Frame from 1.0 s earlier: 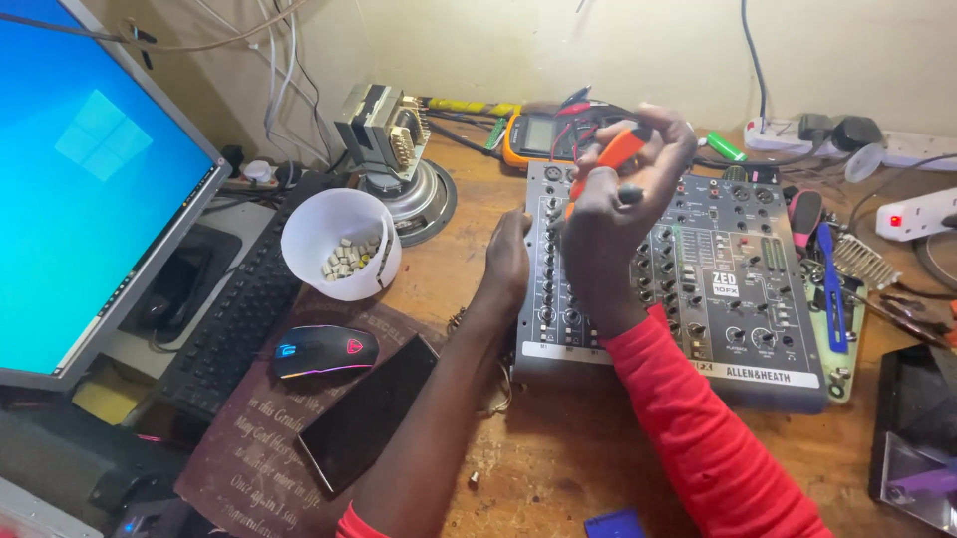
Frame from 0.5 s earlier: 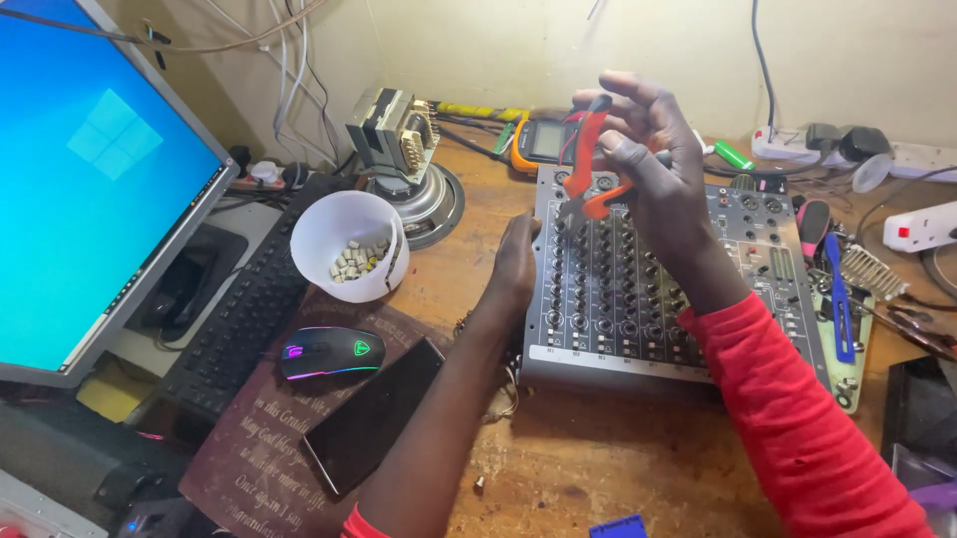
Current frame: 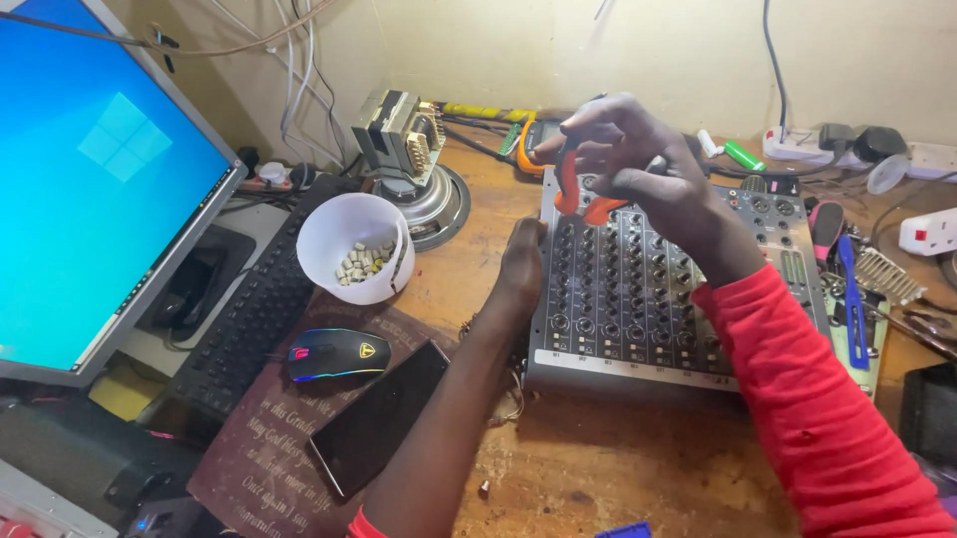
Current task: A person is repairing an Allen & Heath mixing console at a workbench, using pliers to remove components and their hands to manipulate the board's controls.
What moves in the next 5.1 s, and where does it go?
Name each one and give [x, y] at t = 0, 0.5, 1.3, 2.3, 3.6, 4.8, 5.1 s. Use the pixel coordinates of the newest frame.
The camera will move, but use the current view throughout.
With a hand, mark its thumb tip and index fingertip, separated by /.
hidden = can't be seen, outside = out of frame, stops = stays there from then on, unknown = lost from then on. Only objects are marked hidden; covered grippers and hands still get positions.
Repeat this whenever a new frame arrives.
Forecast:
orange-handled pliers: [577, 191] [620, 183] [598, 183] hidden [801, 293] stops
left hand: [539, 230]/[529, 241] [538, 223]/[543, 237] [559, 237]/[574, 213] [562, 216]/[571, 216] [574, 215]/[578, 222] [564, 224]/[576, 225] [564, 220]/[578, 225]
right hand: [610, 188]/[572, 136] [632, 153]/[663, 108] [631, 161]/[627, 73] [700, 209]/[703, 194] [590, 222]/[578, 238] stops

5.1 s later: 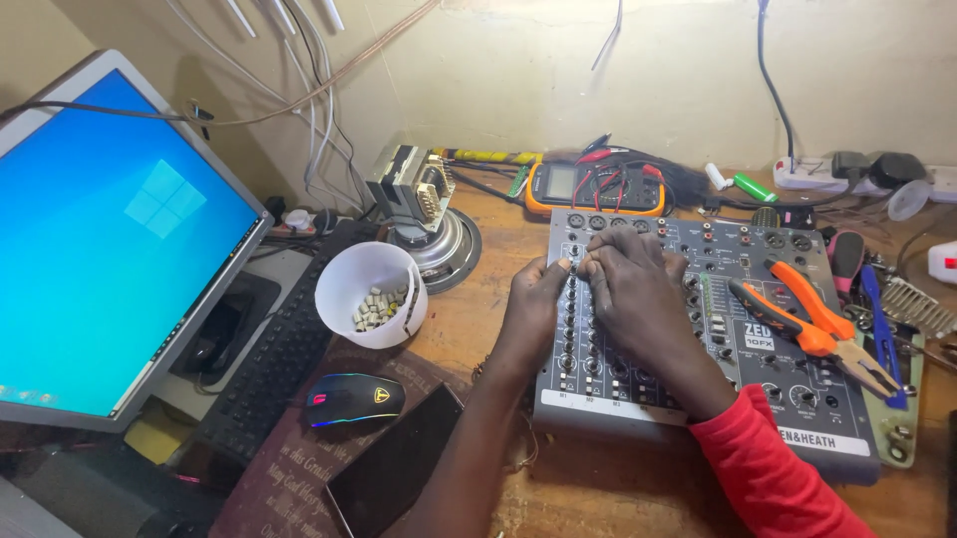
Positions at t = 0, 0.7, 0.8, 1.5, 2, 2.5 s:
left hand: [567, 263]/[582, 267] [574, 284]/[584, 267] [571, 282]/[584, 267] [574, 281]/[586, 269] [569, 276]/[585, 275] [569, 268]/[576, 257]
right hand: [589, 260]/[582, 281] [586, 265]/[582, 287] [584, 265]/[580, 288] [587, 271]/[585, 293] [585, 278]/[583, 299] [585, 281]/[582, 302]

